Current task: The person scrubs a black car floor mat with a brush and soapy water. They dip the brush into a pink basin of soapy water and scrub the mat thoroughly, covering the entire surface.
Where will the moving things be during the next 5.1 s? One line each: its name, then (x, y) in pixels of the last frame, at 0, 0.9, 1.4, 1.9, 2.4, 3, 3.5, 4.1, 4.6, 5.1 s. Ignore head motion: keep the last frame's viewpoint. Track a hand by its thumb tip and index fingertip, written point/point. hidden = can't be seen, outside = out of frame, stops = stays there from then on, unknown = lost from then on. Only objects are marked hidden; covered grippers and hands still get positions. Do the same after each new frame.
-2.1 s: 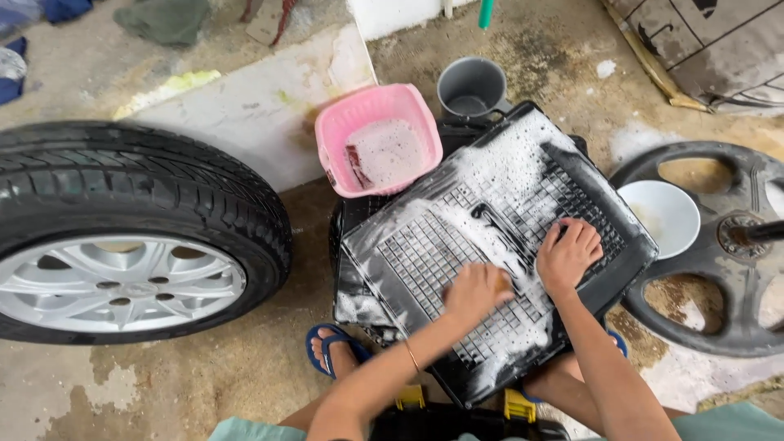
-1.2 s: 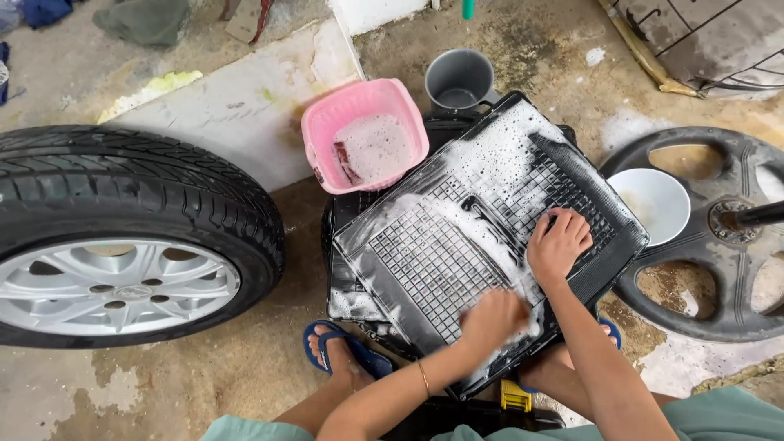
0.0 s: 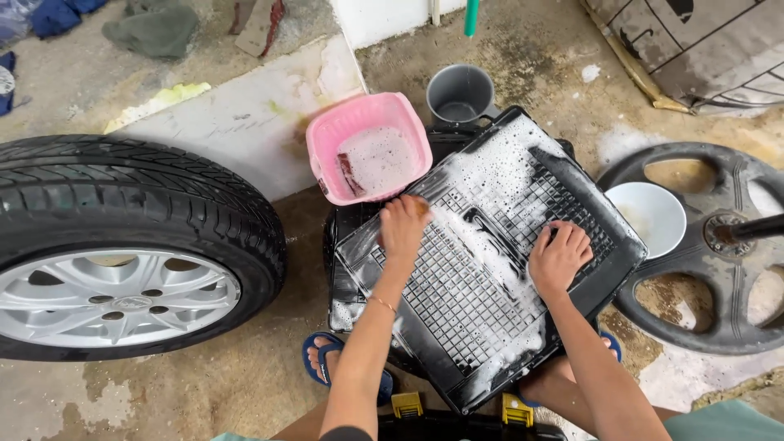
wooden scrub brush: (413, 209) (430, 225) (411, 228) (421, 244) (416, 252) (433, 291) (453, 309) (395, 288) (398, 255) (394, 224)
left hand: (431, 216)/(405, 198) (451, 229)/(423, 217) (432, 233)/(403, 219) (443, 253)/(414, 237) (435, 265)/(411, 250) (441, 288)/(431, 291) (427, 278)/(447, 311) (351, 278)/(337, 259) stops
right hand: (550, 225)/(554, 233) (548, 227)/(553, 230) (553, 228)/(553, 234) (551, 233)/(553, 239) (548, 233)/(551, 235) (493, 280)/(486, 272) (468, 286)/(442, 314) (389, 306)/(378, 284) (402, 258)/(386, 254) (375, 225)/(406, 246)

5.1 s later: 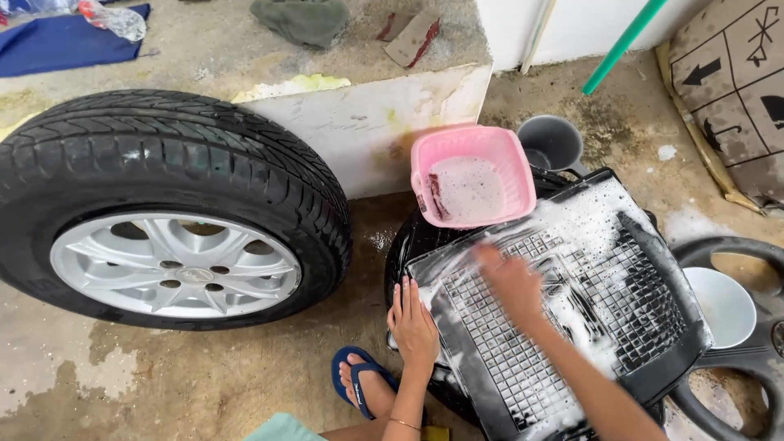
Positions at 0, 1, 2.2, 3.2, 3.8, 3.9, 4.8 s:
wooden scrub brush: (492, 261) (524, 250) (471, 298) (451, 287) (501, 249) (549, 236) (573, 251)
left hand: (423, 303)/(413, 281) (420, 302)/(412, 280) (422, 303)/(414, 281) (418, 304)/(412, 285) (417, 305)/(417, 299) (417, 306)/(417, 301) (408, 318)/(416, 300)
right hand: (476, 257)/(498, 285) (493, 258)/(502, 269) (470, 310)/(461, 285) (442, 298)/(434, 278) (497, 261)/(494, 243) (535, 240)/(549, 222) (558, 251)/(574, 237)

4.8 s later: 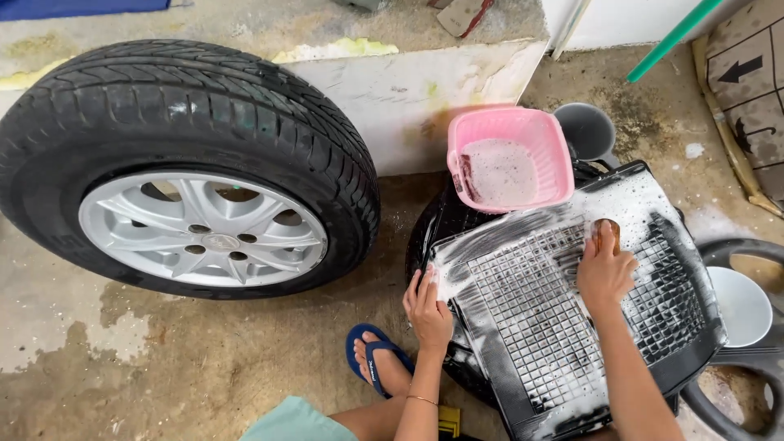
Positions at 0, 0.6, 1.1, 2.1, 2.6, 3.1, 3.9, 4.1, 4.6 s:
wooden scrub brush: (605, 239) (549, 279) (539, 295) (527, 367) (524, 398) (537, 416) (681, 373) (540, 407) (551, 388)
left hand: (430, 297)/(439, 279) (429, 296)/(441, 281) (430, 304)/(437, 284) (439, 303)/(442, 279) (478, 319)/(461, 296) (490, 311)/(467, 294) (491, 307)/(468, 295) (485, 312)/(468, 295) (472, 319)/(462, 296)
right hand: (590, 238)/(606, 226) (557, 276)/(554, 259) (529, 297)/(536, 277) (526, 343)/(522, 386) (514, 386)/(511, 415) (520, 426)/(525, 406) (661, 367)/(689, 356) (527, 420)/(528, 401) (552, 393)/(546, 378)

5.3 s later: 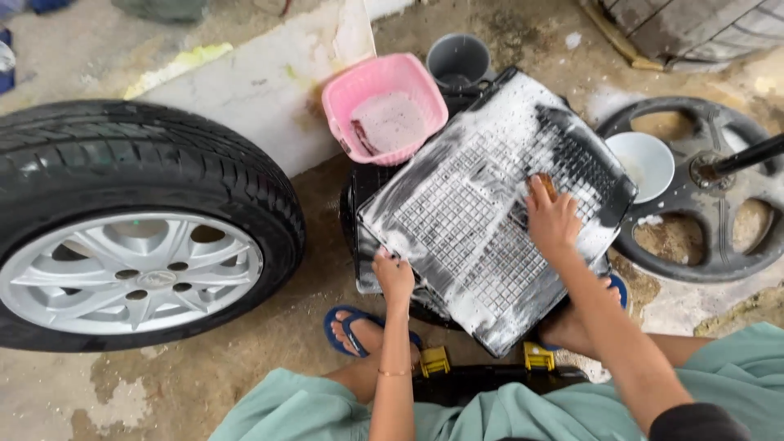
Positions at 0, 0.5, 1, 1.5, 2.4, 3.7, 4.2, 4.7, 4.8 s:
wooden scrub brush: (543, 192) (465, 295) (482, 293) (509, 275) (588, 239) (569, 238) (466, 327) (449, 339) (445, 344)
black rubber car floor mat: (499, 208) (501, 208) (502, 208) (498, 196) (496, 196) (498, 198) (493, 195) stops
left hand: (399, 259)/(384, 250) (409, 269)/(390, 252) (428, 279)/(412, 268) (415, 265)/(395, 252) stops
right hand: (529, 194)/(536, 177) (456, 310)/(457, 282) (488, 281)/(487, 276) (505, 284)/(519, 279) (573, 239)/(607, 231) (558, 239)/(578, 226) (464, 338)/(463, 315) (450, 356)/(449, 329) (455, 360)/(437, 335)

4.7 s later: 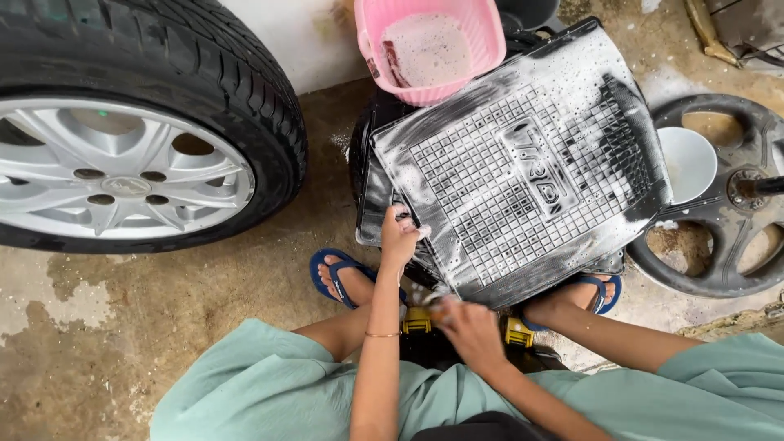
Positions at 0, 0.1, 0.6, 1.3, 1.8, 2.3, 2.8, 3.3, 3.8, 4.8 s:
wooden scrub brush: (443, 309) (437, 312) (578, 243) (505, 269) (455, 278) (550, 217) (592, 209) (503, 248) (438, 292) (615, 230)
right hand: (440, 325)/(445, 298) (443, 329)/(432, 302) (561, 249)/(598, 234) (497, 283)/(507, 252) (448, 290)/(459, 261) (535, 221)/(565, 202) (578, 215)/(608, 201) (493, 257)/(506, 229) (435, 307)/(440, 276) (602, 233)/(633, 220)

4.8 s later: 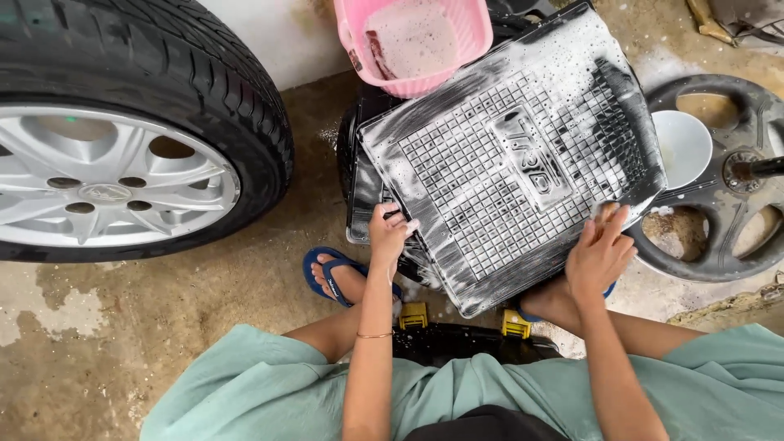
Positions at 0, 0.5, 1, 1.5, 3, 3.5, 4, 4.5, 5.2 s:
wooden scrub brush: (606, 220) (555, 217) (477, 245) (440, 255) (558, 132) (558, 125) (521, 140) (464, 193) (520, 84)
black rubber car floor mat: (514, 157) (514, 157) (513, 164) (513, 158) (528, 171) (528, 176) (531, 178) (529, 187) (536, 187)
left hand: (414, 222)/(395, 208) (413, 221)/(395, 205) (408, 224)/(395, 208) (409, 222)/(395, 205) (439, 255)/(428, 253) (422, 256)/(416, 245) (379, 214)/(379, 212) (384, 255)/(388, 254) (373, 237)/(378, 230)
right hand: (594, 224)/(624, 210) (543, 221)/(558, 200) (467, 253)/(466, 229) (428, 271)/(425, 243) (544, 132)/(560, 123) (542, 129)/(557, 102) (523, 159)/(522, 120) (483, 190)/(447, 177) (506, 92)/(517, 61)

